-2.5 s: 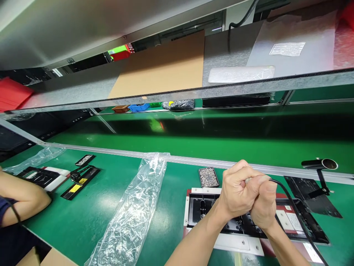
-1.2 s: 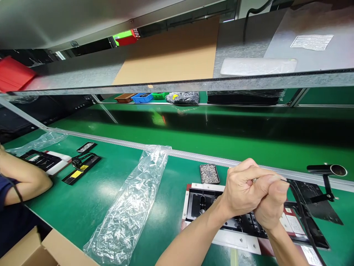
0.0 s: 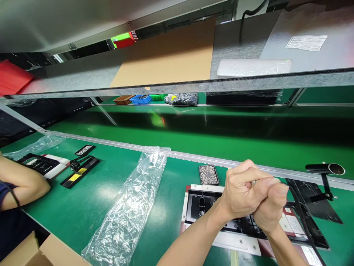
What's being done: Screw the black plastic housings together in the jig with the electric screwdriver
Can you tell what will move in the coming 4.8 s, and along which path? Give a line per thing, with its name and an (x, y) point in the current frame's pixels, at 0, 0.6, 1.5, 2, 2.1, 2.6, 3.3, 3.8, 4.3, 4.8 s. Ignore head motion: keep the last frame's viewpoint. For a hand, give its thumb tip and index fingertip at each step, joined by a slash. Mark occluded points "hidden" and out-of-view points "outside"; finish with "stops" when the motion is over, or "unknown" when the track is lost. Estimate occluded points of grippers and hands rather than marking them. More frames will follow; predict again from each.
left hand: (282, 183)/(279, 188) (282, 184)/(279, 188) (279, 183)/(279, 189) (277, 181)/(277, 189) (276, 180)/(277, 189) (279, 183)/(279, 189) (280, 183)/(279, 189) (275, 180)/(276, 189) stops

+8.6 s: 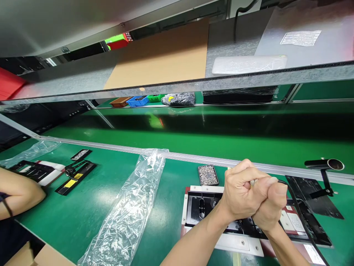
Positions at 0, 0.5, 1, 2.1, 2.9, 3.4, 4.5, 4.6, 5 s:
electric screwdriver with yellow taped grip: (253, 183) (253, 184) (252, 183) (253, 183) (253, 183) (254, 183) (253, 183) (262, 185) (254, 190)
left hand: (281, 180)/(279, 188) (282, 183)/(279, 189) (281, 182)/(278, 188) (281, 181)/(281, 189) (281, 180)/(277, 188) (282, 181)/(279, 189) (276, 178)/(277, 188) (266, 175)/(281, 186) (218, 180)/(224, 166)
right hand: (276, 184)/(242, 192) (276, 183)/(246, 194) (278, 183)/(248, 193) (276, 183)/(247, 195) (271, 183)/(243, 192) (276, 181)/(248, 192) (279, 182)/(251, 193) (276, 182)/(256, 196) (264, 175)/(252, 195)

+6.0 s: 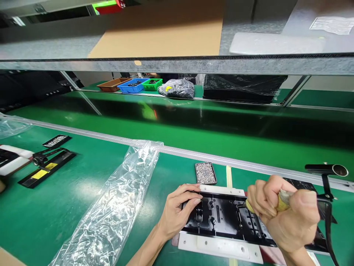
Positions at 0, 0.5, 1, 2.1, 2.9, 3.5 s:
electric screwdriver with yellow taped grip: (271, 202) (269, 202) (268, 202) (266, 203) (264, 202) (263, 201)
right hand: (300, 182)/(275, 210) (290, 181)/(277, 206) (288, 185)/(278, 209) (289, 188)/(277, 211) (286, 186)/(273, 210) (283, 181)/(270, 208)

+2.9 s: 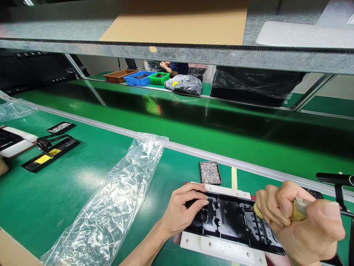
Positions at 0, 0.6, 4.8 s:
electric screwdriver with yellow taped grip: (284, 210) (282, 209) outside
right hand: (317, 196)/(292, 219) (313, 190)/(288, 216) outside

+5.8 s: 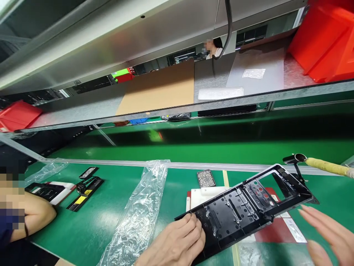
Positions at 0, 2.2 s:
long black plastic housing: (243, 211) (223, 216)
left hand: (198, 239)/(205, 230) (188, 251)/(185, 252)

